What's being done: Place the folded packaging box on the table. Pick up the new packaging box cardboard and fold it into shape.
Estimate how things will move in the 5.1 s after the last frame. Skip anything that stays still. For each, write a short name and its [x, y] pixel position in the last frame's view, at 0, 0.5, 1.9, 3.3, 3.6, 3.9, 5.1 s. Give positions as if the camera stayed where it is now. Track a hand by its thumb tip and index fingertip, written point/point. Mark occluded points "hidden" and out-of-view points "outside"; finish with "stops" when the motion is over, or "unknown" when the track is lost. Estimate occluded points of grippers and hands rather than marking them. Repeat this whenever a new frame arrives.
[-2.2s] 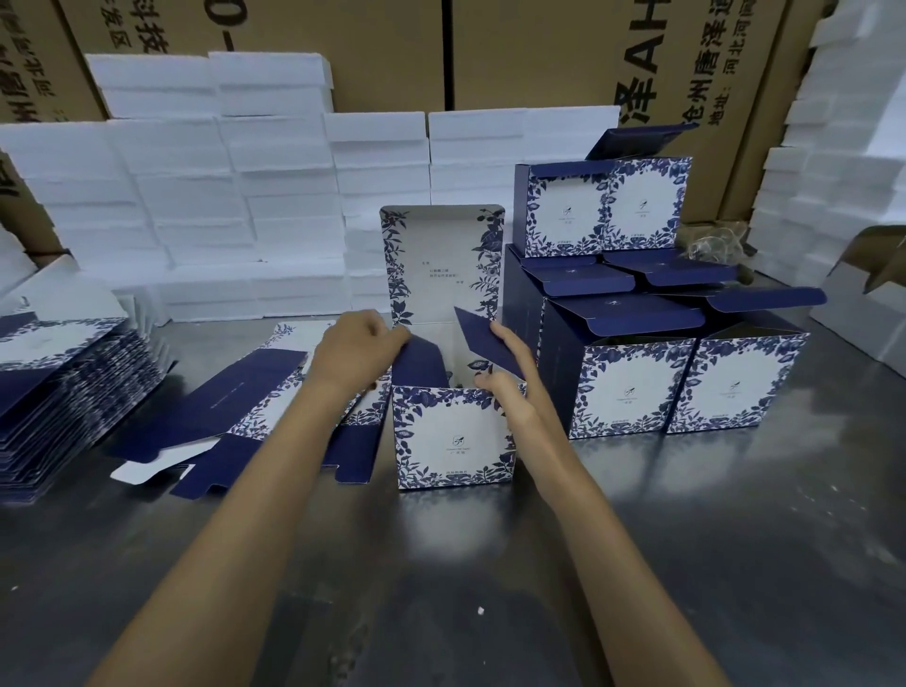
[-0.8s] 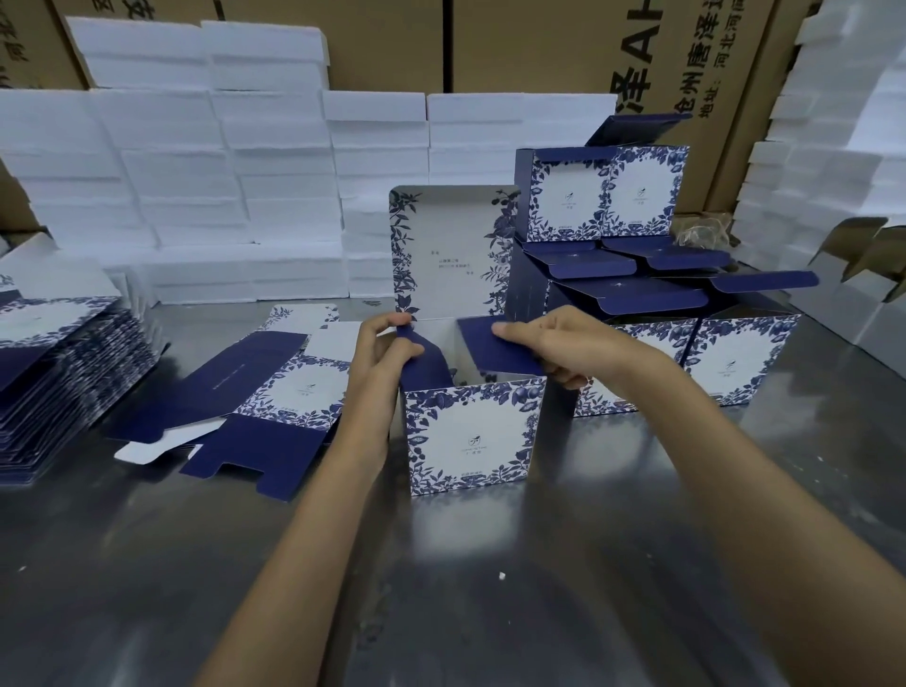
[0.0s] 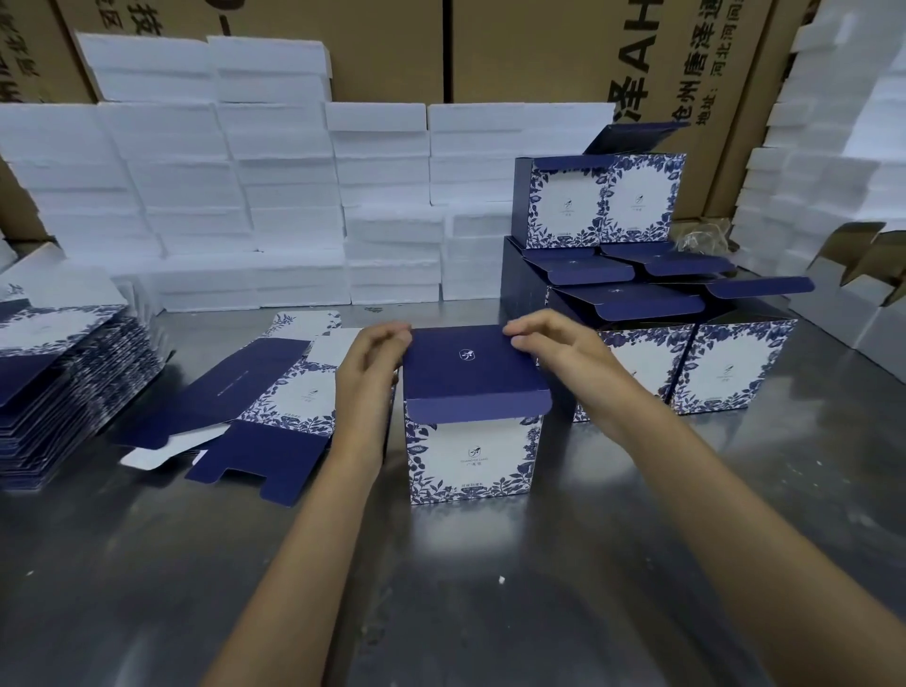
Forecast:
navy and white floral packaging box: [473, 418] [474, 418] [476, 411] [504, 269] [667, 176] [696, 200] [674, 212]
left hand: [411, 337]/[415, 329] [445, 323]/[451, 337] [436, 306]/[434, 299] [477, 271]/[477, 232] [617, 158]/[638, 109] [657, 202]/[685, 144] [328, 381]/[307, 359]
right hand: [509, 339]/[501, 337] [463, 319]/[473, 335] [468, 397]/[469, 361] [532, 267]/[541, 202] [698, 127]/[711, 107] [728, 163]/[734, 148] [392, 417]/[389, 382]

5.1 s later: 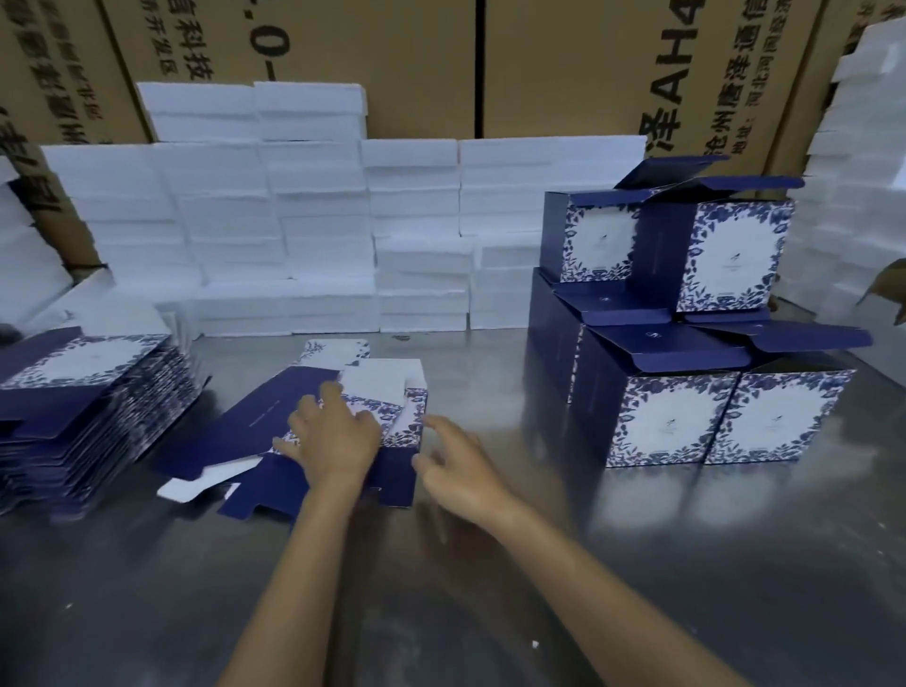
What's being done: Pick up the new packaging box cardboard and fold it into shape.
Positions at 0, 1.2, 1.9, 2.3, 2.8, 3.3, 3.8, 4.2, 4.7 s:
navy and white floral packaging box: [309, 415] [456, 388] [459, 399] [462, 419] [451, 410] [473, 402] [488, 402] [492, 405] [483, 408]
left hand: [358, 416]/[338, 392] [453, 397]/[423, 366] [394, 385]/[394, 375] [377, 370]/[398, 379] [361, 367]/[361, 377] [467, 417]/[449, 352] [481, 410]/[474, 377] [486, 423]/[479, 379] [435, 428]/[475, 385]
right hand: [421, 456]/[418, 418] [534, 377]/[501, 377] [540, 395]/[519, 402] [541, 401]/[520, 397] [544, 399]/[523, 401] [537, 404]/[517, 375] [504, 413]/[521, 381] [511, 411]/[528, 381] [510, 465]/[544, 478]

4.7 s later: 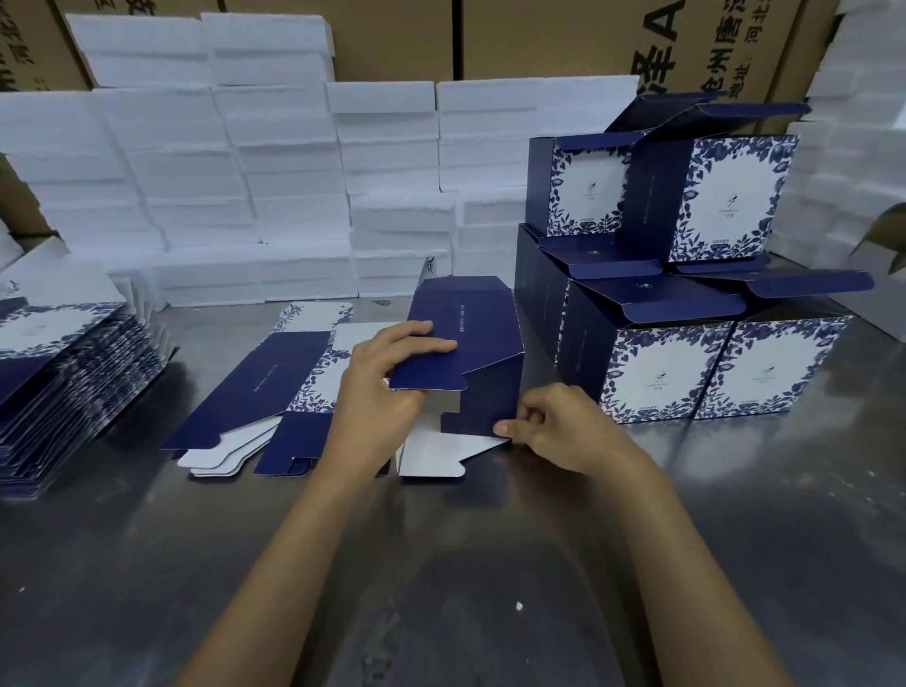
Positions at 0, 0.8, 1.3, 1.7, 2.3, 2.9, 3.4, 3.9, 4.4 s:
navy and white floral packaging box: [464, 368] [459, 369] [466, 371] [468, 370] [467, 376] [469, 371] [446, 354] [467, 368] [465, 366]
left hand: [412, 391]/[452, 342] [409, 386]/[448, 340] [461, 405]/[464, 336] [457, 383]/[446, 331] [460, 367]/[457, 348] [441, 360]/[441, 329] [364, 382]/[371, 345] [528, 460]/[536, 476] [443, 370]/[447, 340]
right hand: [494, 427]/[530, 439] [492, 387]/[539, 415] [476, 371]/[479, 337] [477, 371]/[481, 339] [466, 367]/[471, 350] [491, 360]/[486, 344] [493, 381]/[493, 351] [475, 379]/[471, 341] [471, 386]/[469, 343]

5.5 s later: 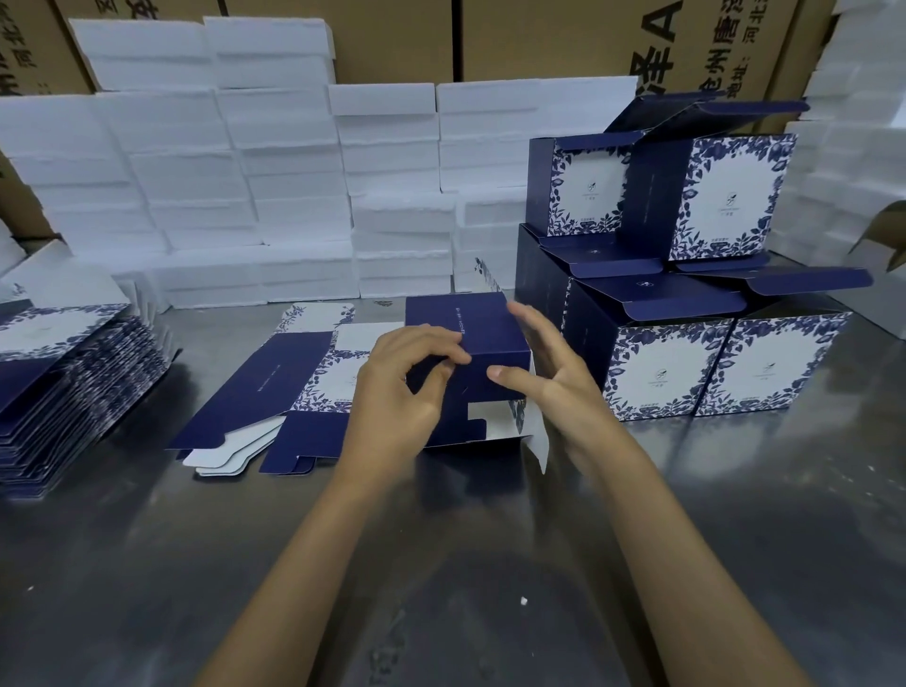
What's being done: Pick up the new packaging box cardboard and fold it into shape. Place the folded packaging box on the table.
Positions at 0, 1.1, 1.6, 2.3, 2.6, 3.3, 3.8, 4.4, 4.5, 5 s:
navy and white floral packaging box: [467, 365] [476, 360] [479, 360] [444, 345] [478, 381] [492, 399] [490, 399] [485, 418] [485, 420] [491, 424]
left hand: [445, 365]/[468, 358] [464, 403]/[417, 312] [465, 382]/[432, 308] [359, 306]/[369, 307] [411, 310]/[423, 331] [429, 342]/[409, 357] [419, 315]/[407, 336] [430, 341]/[424, 325] [430, 344]/[425, 328] [434, 351]/[431, 334]
right hand: [486, 373]/[497, 307] [488, 384]/[506, 339] [483, 375]/[509, 341] [514, 361]/[517, 317] [508, 324]/[516, 317] [517, 366]/[524, 312] [520, 343]/[522, 309] [533, 363]/[572, 389] [531, 362]/[589, 375] [525, 328]/[561, 356]

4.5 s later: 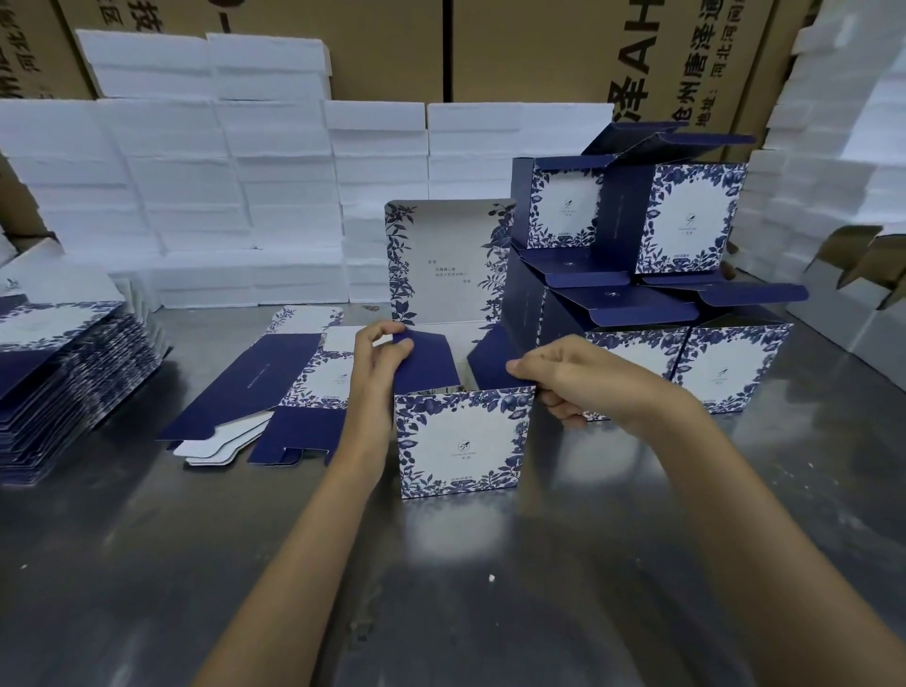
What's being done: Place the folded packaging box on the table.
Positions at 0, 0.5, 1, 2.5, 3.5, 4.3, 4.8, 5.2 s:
navy and white floral packaging box: [462, 414] [465, 418] [469, 419] [476, 426] [488, 430] [488, 437] [493, 430] [497, 394]
left hand: [413, 343]/[408, 329] [416, 349]/[414, 334] [418, 347]/[405, 320] [416, 322]/[418, 332] [477, 412]/[469, 388] [448, 416]/[452, 400] [442, 416]/[443, 365] [474, 442]/[427, 381]
right hand: [505, 362]/[555, 373] [501, 331]/[532, 357] [499, 327]/[527, 348] [495, 326]/[503, 343] [489, 420]/[488, 394] [517, 407]/[497, 385] [524, 406]/[532, 356] [509, 439]/[525, 434]

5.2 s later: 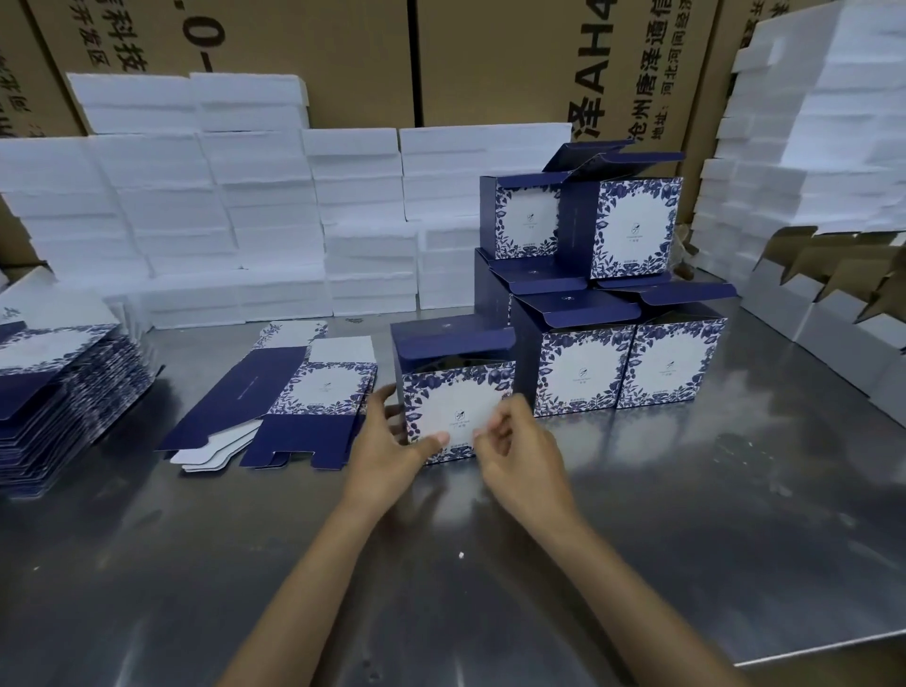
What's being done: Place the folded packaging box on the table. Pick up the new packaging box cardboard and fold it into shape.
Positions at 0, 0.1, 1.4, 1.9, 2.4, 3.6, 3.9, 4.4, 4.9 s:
navy and white floral packaging box: [454, 390] [458, 368] [450, 271] [433, 278] stops
navy and white floral packaging box: [286, 385] [286, 385] [286, 385] [286, 385] [287, 388] [369, 348] [406, 355] [403, 358] [403, 369]
left hand: [446, 437]/[402, 384] [446, 420]/[412, 374] [434, 329]/[420, 321] [426, 348]/[420, 329] [348, 364]/[343, 339] [304, 346]/[316, 325] [364, 326]/[365, 320] [371, 375]/[303, 331] [336, 359]/[338, 355]
right hand: [477, 433]/[490, 427] [464, 433]/[469, 418] [443, 352]/[448, 339] [444, 357]/[449, 340] [421, 398]/[416, 403] [448, 384]/[434, 378] [455, 354]/[427, 373] [459, 368]/[454, 351] [462, 361]/[453, 345]

